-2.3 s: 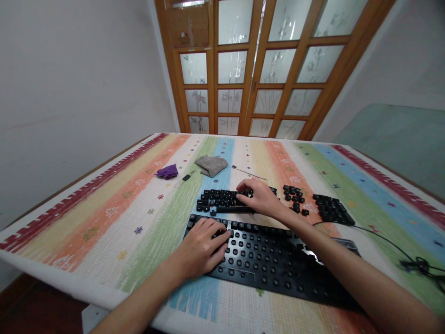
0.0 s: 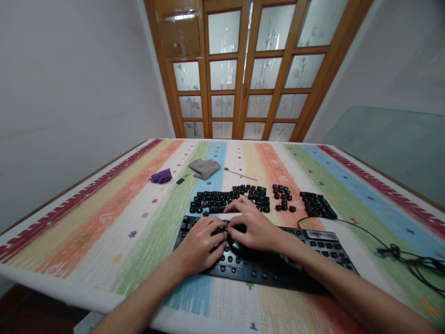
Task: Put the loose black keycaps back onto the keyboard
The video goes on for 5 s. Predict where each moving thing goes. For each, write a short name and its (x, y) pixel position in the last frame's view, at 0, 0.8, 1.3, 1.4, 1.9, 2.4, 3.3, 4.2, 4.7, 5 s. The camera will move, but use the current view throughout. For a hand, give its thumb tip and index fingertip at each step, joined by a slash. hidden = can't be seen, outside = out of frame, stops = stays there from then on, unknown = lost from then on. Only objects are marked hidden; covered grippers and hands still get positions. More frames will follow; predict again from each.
black keycap: hidden (234, 183) (234, 209) (233, 220) (235, 231) (236, 231) (237, 226) (239, 224) (239, 224) hidden
black keycap: hidden hidden hidden hidden hidden hidden hidden (240, 185) (239, 191) (242, 220)
left hand: (225, 241)/(230, 239) (225, 244)/(230, 241) (228, 237)/(233, 229) (231, 236)/(233, 228) (232, 237)/(235, 233) (231, 237)/(236, 233) (232, 240)/(238, 235) (231, 243)/(239, 237) (230, 241)/(238, 236) (237, 236)/(240, 226)
right hand: (229, 228)/(229, 233) (232, 184)/(233, 187) (234, 209)/(234, 213) (234, 219)/(234, 223) (239, 237)/(234, 232) (239, 236)/(234, 231) (236, 238)/(239, 243) (239, 185)/(238, 188) (239, 193)/(238, 193) (242, 222)/(242, 222)

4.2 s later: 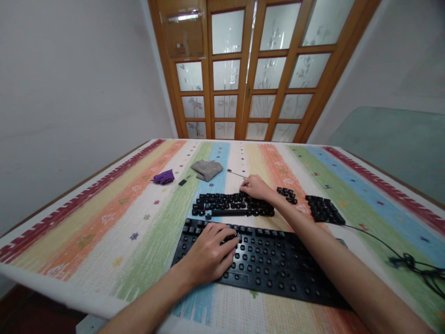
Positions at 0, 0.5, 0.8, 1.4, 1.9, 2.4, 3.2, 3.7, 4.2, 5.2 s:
black keycap: (243, 187) (243, 194) (246, 225) (249, 235) (247, 237) (250, 230) (249, 230) (249, 230) (249, 230) hidden
black keycap: hidden hidden hidden hidden hidden hidden (247, 190) (247, 186) (252, 202) (249, 233)
left hand: (234, 249)/(242, 243) (234, 246)/(242, 241) (241, 242)/(244, 232) (245, 240)/(245, 240) (243, 241)/(245, 239) (244, 241)/(250, 239) (244, 247)/(250, 243) (244, 248)/(248, 244) (235, 234)/(242, 228) (244, 242)/(250, 234)
right hand: (242, 188)/(241, 191) (243, 197)/(241, 196) (246, 227)/(246, 227) (252, 241)/(247, 236) (250, 242)/(246, 241) (248, 241)/(248, 243) (250, 187)/(248, 190) (245, 186)/(245, 189) (254, 204)/(253, 207) (255, 243)/(250, 239)

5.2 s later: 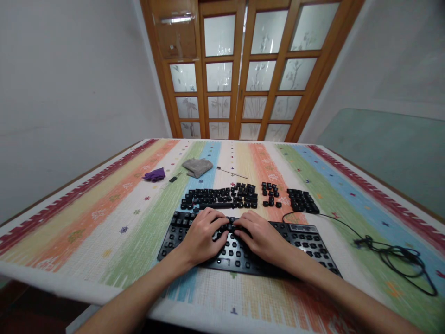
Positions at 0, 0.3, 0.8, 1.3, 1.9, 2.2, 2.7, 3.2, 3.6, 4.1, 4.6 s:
left hand: (226, 230)/(231, 223) (229, 231)/(232, 228) (228, 230)/(231, 228) (230, 232)/(236, 230) stops
right hand: (236, 232)/(233, 228) (236, 232)/(232, 232) (237, 232)/(233, 230) (237, 230)/(236, 232) (237, 230)/(235, 229) (238, 230)/(236, 232) (238, 230)/(237, 233) (238, 230)/(240, 235) (238, 230)/(239, 233) (238, 230)/(239, 231) (236, 234)/(241, 236)

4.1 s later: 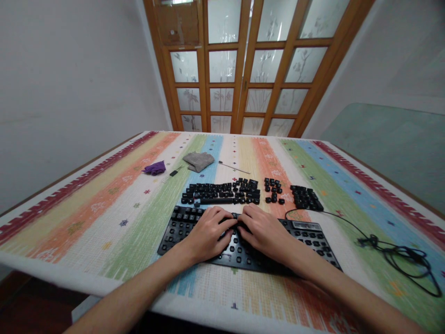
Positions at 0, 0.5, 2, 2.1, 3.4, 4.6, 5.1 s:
black keycap: hidden hidden (241, 176) (242, 175) (245, 221) (244, 218) (249, 217)
left hand: (232, 231)/(239, 225) (231, 231)/(240, 226) (232, 273)/(233, 276) (232, 274)/(233, 278) (245, 228)/(243, 223) (245, 238)/(238, 234) (245, 238)/(242, 232)
right hand: (239, 226)/(241, 227) (237, 230)/(242, 232) (242, 174)/(241, 178) (243, 173)/(242, 177) (250, 224)/(244, 224) (249, 236)/(254, 238) (247, 188)/(249, 194)

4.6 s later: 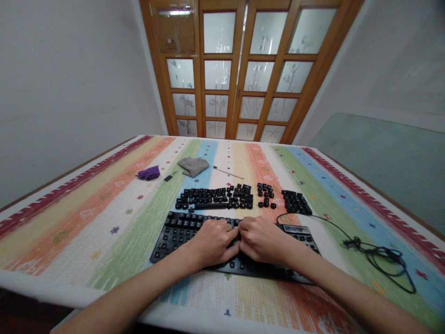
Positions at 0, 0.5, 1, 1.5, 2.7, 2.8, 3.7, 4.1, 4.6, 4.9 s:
black keycap: hidden hidden (238, 183) (241, 204) (244, 228) (244, 228) (246, 223) (248, 223) stops
left hand: (238, 243)/(232, 239) (239, 243)/(236, 237) (237, 242)/(229, 248) (237, 232)/(237, 224) (242, 234)/(243, 229) (242, 234)/(243, 229) (244, 235)/(241, 237) (244, 237)/(241, 238) stops
right hand: (242, 240)/(247, 243) (241, 193)/(243, 199) (239, 181)/(239, 187) (242, 204)/(240, 207) (248, 233)/(241, 230) (248, 232)/(241, 231) (248, 238)/(247, 238) (248, 213)/(250, 221) (247, 183)/(247, 186) (246, 184)/(246, 187)

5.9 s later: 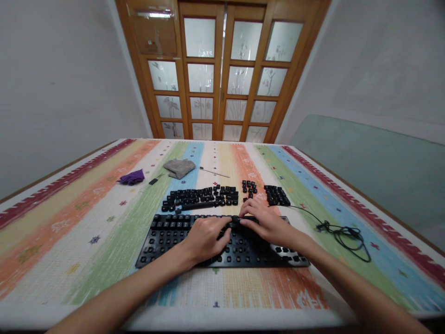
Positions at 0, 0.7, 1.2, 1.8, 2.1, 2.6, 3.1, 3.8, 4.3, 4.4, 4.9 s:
black keycap: hidden hidden hidden hidden hidden hidden (175, 191) (174, 191) (162, 186) (155, 192) (152, 228)
left hand: (230, 230)/(233, 223) (236, 230)/(237, 227) (238, 228)/(237, 225) (238, 227)/(237, 226) (237, 228)/(236, 230) (239, 233)/(238, 227) (222, 217)/(221, 212) (175, 193)/(175, 194) (163, 187)/(161, 188) (155, 194)/(154, 194) (149, 230)/(153, 232)
right hand: (242, 221)/(241, 221) (243, 225)/(240, 226) (243, 225)/(239, 225) (244, 226)/(241, 227) (243, 229)/(240, 230) (244, 227)/(245, 236) (247, 231)/(240, 231) (249, 231)/(242, 227) (251, 229)/(244, 227) (249, 226)/(245, 227) (192, 245)/(190, 249)

